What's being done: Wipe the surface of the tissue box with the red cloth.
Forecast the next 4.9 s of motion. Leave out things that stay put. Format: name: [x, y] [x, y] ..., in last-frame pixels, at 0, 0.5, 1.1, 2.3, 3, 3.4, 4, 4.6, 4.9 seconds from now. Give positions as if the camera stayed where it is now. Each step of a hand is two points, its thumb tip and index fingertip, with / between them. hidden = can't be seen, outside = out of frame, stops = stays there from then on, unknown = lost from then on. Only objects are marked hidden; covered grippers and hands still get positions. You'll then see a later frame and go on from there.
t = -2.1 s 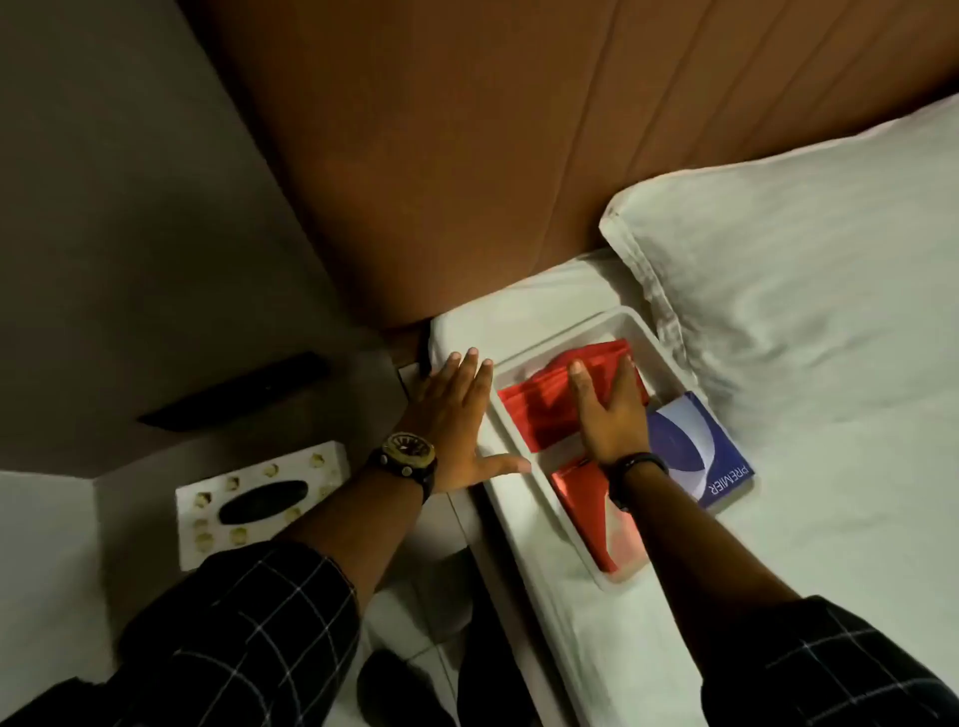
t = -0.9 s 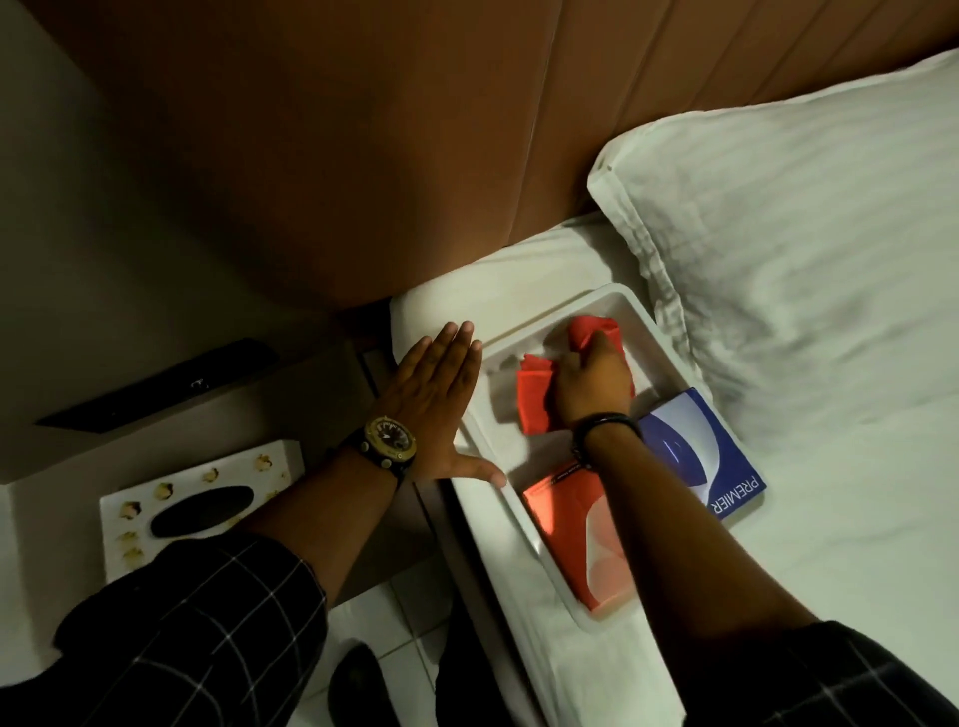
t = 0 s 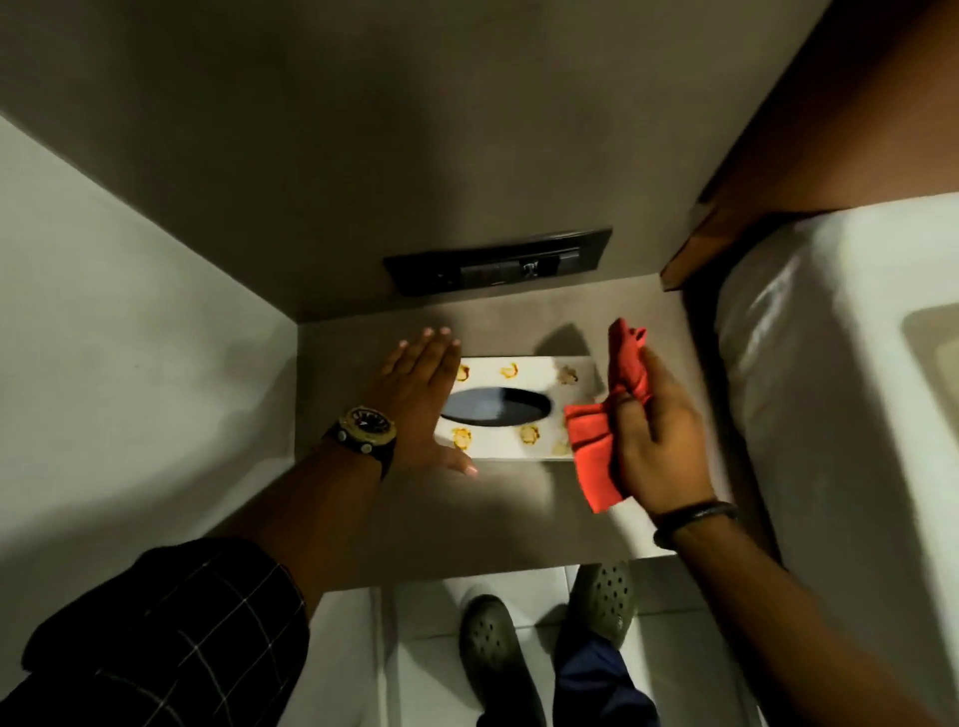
red cloth: [610, 412] [559, 427] [563, 418] [567, 414] [555, 403] [564, 412] [562, 417] [539, 412] [566, 412]
left hand: [476, 464]/[456, 335] [460, 464]/[433, 353] stops
right hand: [624, 396]/[637, 343] [523, 408]/[560, 364] [540, 406]/[562, 360] [545, 389]/[575, 342] [520, 381]/[554, 336] [535, 425]/[546, 374] [530, 430]/[545, 377] [505, 429]/[520, 376] [547, 393]/[589, 346]

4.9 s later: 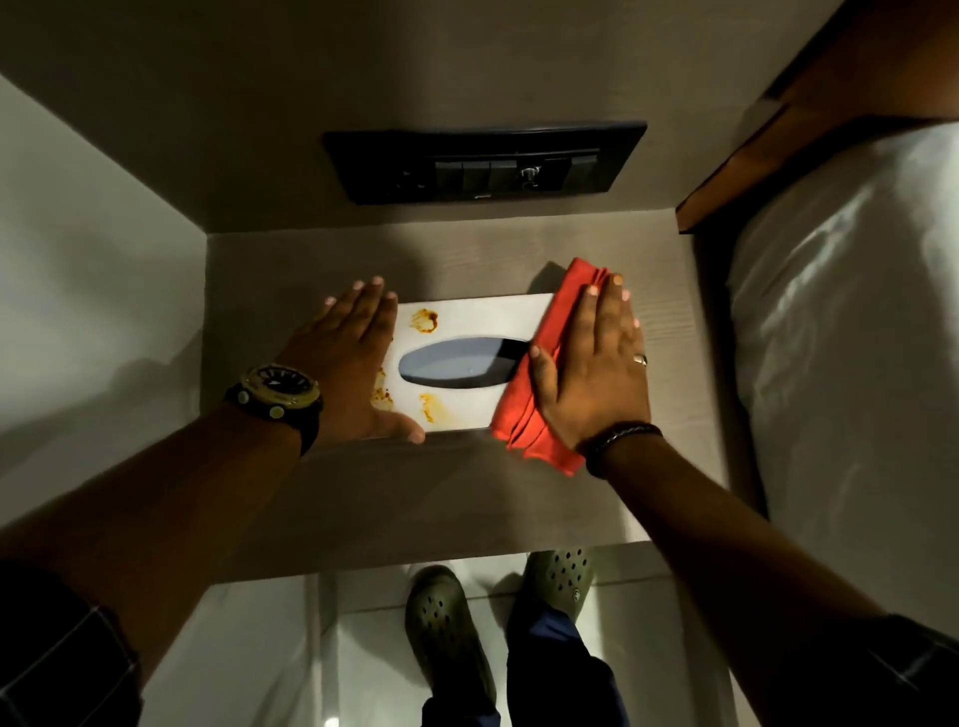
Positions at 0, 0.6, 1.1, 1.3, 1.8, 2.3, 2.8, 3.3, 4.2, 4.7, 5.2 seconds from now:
red cloth: [557, 369] [548, 363] [510, 367] [512, 367] [491, 361] [414, 365] [358, 371] [380, 358] [353, 387] [363, 373] [361, 349]
left hand: [426, 434]/[393, 284] [429, 431]/[390, 281] [430, 431]/[392, 282] [435, 435]/[389, 280] [563, 432]/[529, 329] [532, 402]/[461, 316] [445, 378]/[386, 301] [474, 456]/[449, 330] [444, 434]/[372, 342] [422, 370]/[352, 308] [440, 343]/[384, 274]
right hand: [540, 344]/[595, 287] [509, 369]/[529, 307] [494, 352]/[512, 286] [579, 347]/[596, 293] [581, 351]/[589, 295] [533, 343]/[550, 281] [523, 347]/[548, 285] [530, 350]/[549, 289] [526, 347]/[548, 284] [528, 342]/[551, 284] [530, 343]/[557, 284]

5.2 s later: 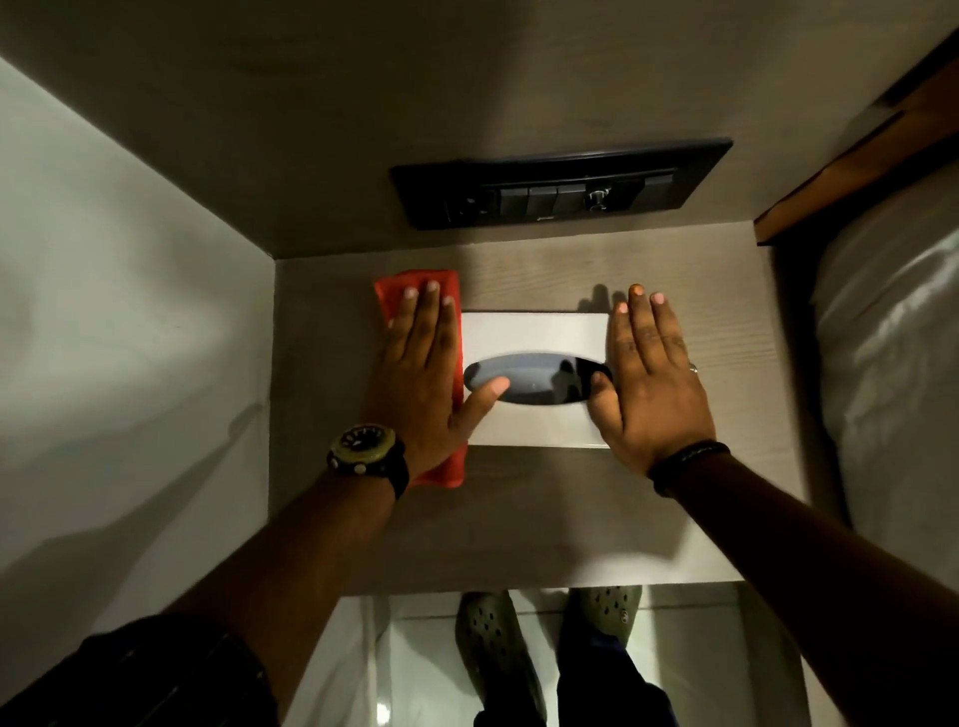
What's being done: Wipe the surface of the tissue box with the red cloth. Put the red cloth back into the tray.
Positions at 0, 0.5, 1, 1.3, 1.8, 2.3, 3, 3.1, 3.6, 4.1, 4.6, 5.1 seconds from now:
red cloth: [423, 378] [419, 388] [419, 399] [487, 388] [491, 402] [522, 394] [514, 395] [532, 394] [623, 393] [634, 387] outside outside
left hand: [503, 375]/[445, 302] [485, 380]/[441, 315] [503, 417]/[448, 354] [595, 411]/[542, 342] [426, 502]/[395, 330] [448, 504]/[422, 321] [469, 467]/[426, 321] [474, 479]/[423, 323] [476, 479]/[424, 319] [572, 472]/[492, 333] [889, 434]/[859, 421] outside
right hand: [596, 372]/[624, 309] [591, 376]/[614, 308] [595, 373]/[614, 310] [601, 368]/[615, 307] [601, 368]/[625, 297] [479, 407]/[516, 341] [463, 407]/[504, 337] [500, 415]/[527, 345] [626, 365]/[674, 323] [665, 357]/[679, 388] outside outside

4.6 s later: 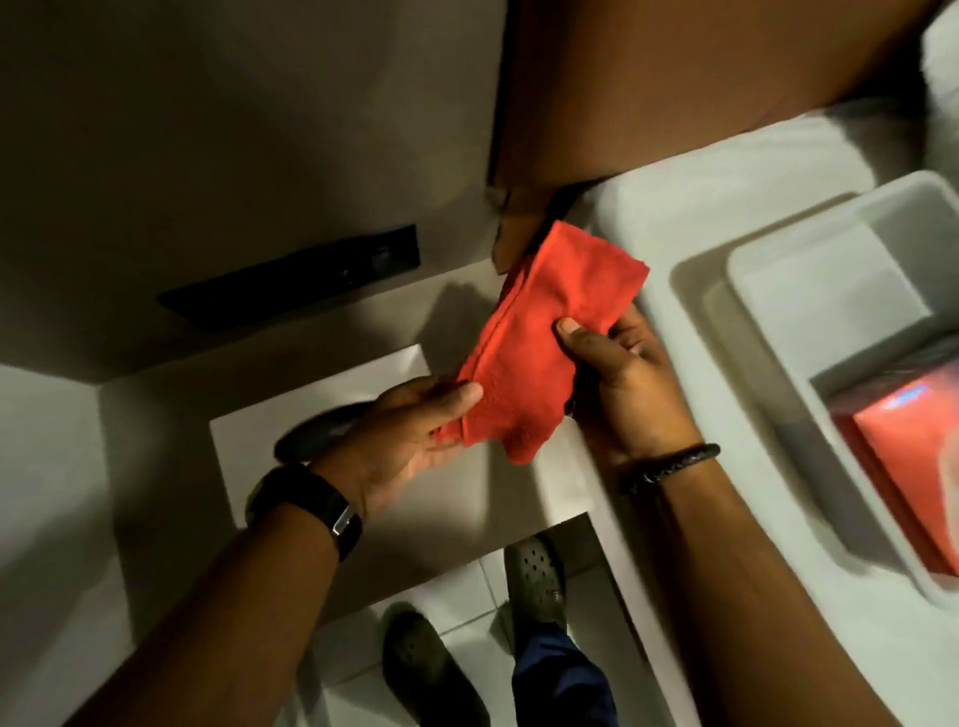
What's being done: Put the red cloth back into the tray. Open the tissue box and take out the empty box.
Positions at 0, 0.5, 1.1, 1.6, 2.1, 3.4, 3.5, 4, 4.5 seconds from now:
red cloth: [539, 342] [920, 264] [868, 288] [850, 289] [859, 290] hidden hidden hidden hidden
white tissue box cover with oval slot: [330, 435] [330, 435] [330, 435] [330, 435] [330, 435] [337, 425] [336, 425] [329, 428] [311, 432]
left hand: [491, 400]/[495, 394] [816, 261]/[812, 252] [898, 340]/[801, 217] [843, 369]/[779, 222] [844, 371]/[792, 209] [242, 454]/[241, 462] [240, 451]/[243, 464] [233, 459]/[231, 464] [207, 461]/[214, 470]
right hand: [554, 331]/[552, 302] outside [924, 270]/outside [756, 291]/[838, 254] [773, 289]/[877, 235] [411, 382]/[427, 405] [412, 382]/[428, 402] [409, 379]/[431, 392] [393, 389]/[410, 404]

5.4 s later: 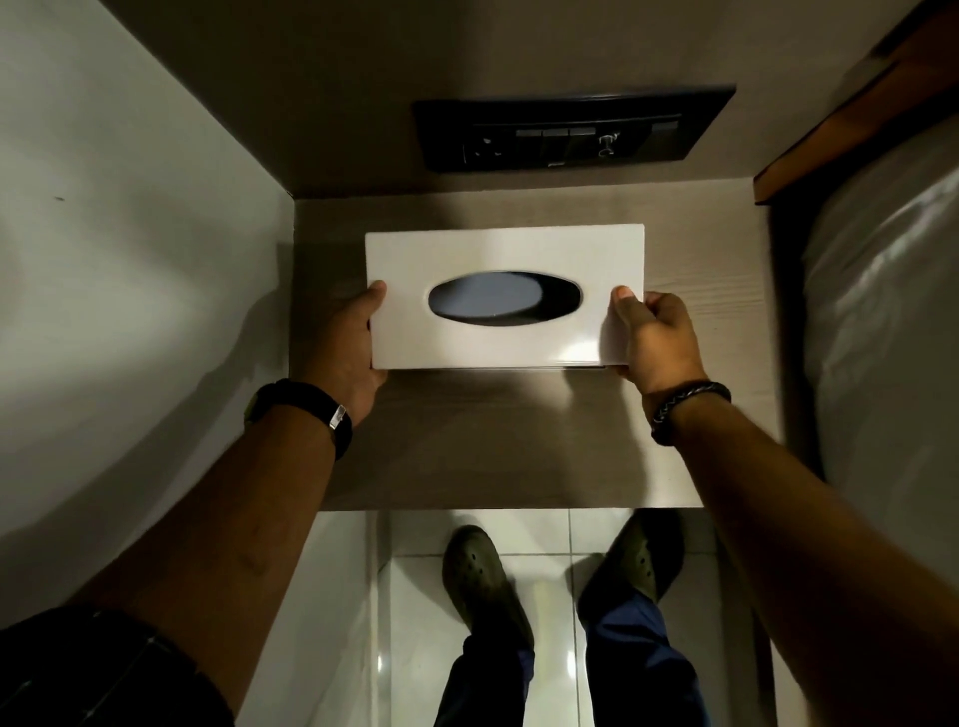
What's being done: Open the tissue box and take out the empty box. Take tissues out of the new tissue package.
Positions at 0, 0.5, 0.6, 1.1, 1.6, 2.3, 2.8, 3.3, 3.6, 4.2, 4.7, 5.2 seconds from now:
white tissue box cover with oval slot: [505, 297] [483, 446] [491, 442] [501, 420] stops
left hand: [385, 285]/[393, 283] [363, 428]/[367, 435] [378, 428]/[380, 443] [388, 404]/[389, 418] [389, 484]/[388, 490] outside outside outside unknown
right hand: [618, 284]/[625, 299] [596, 436]/[599, 443] [596, 428]/[595, 443] [609, 411]/[601, 426] [842, 461]/[796, 472] outside outside outside unknown

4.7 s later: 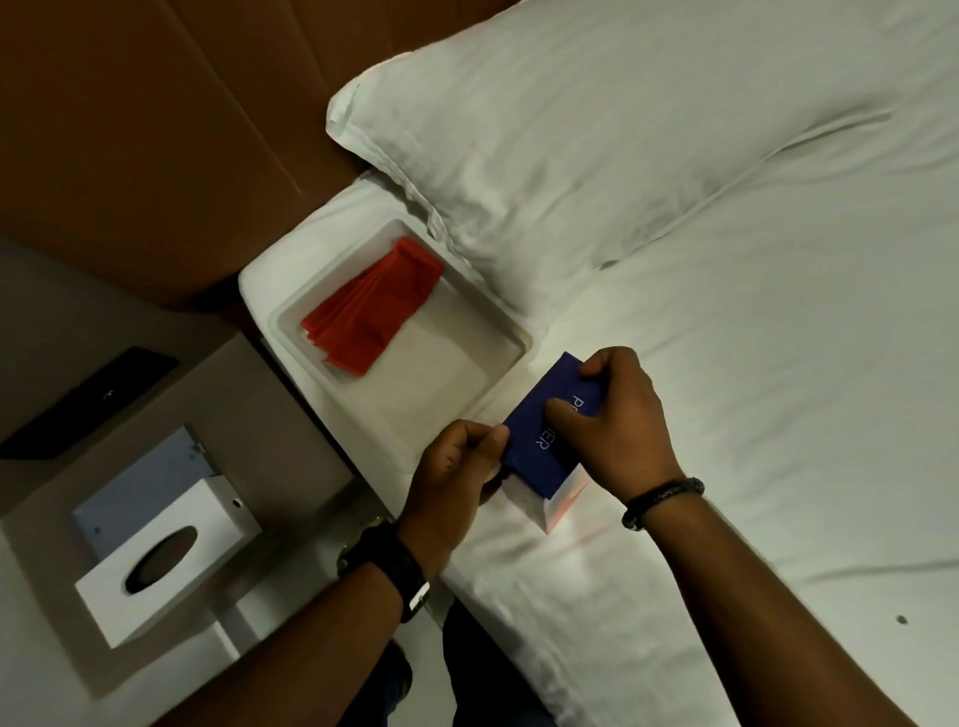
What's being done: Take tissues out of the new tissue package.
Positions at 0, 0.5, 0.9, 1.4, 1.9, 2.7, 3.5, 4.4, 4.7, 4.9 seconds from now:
blue and orange Premier tissue package: [554, 439] [542, 445] [542, 439] [531, 435] [545, 453] [555, 470] [465, 497] [461, 490] stops
left hand: [507, 429]/[505, 440] [516, 435]/[493, 386] [504, 405]/[509, 367] [455, 389]/[462, 370] [529, 430]/[497, 403] [542, 563]/[488, 447] [436, 555]/[408, 470] [426, 548]/[394, 453] stops
right hand: [550, 402]/[580, 371] [577, 387]/[572, 373] [569, 395]/[559, 367] [584, 415]/[558, 386] [535, 437]/[565, 400] [609, 385]/[613, 422] [443, 535]/[444, 504] [433, 518]/[385, 457] [427, 508]/[383, 456] [420, 502]/[372, 451]

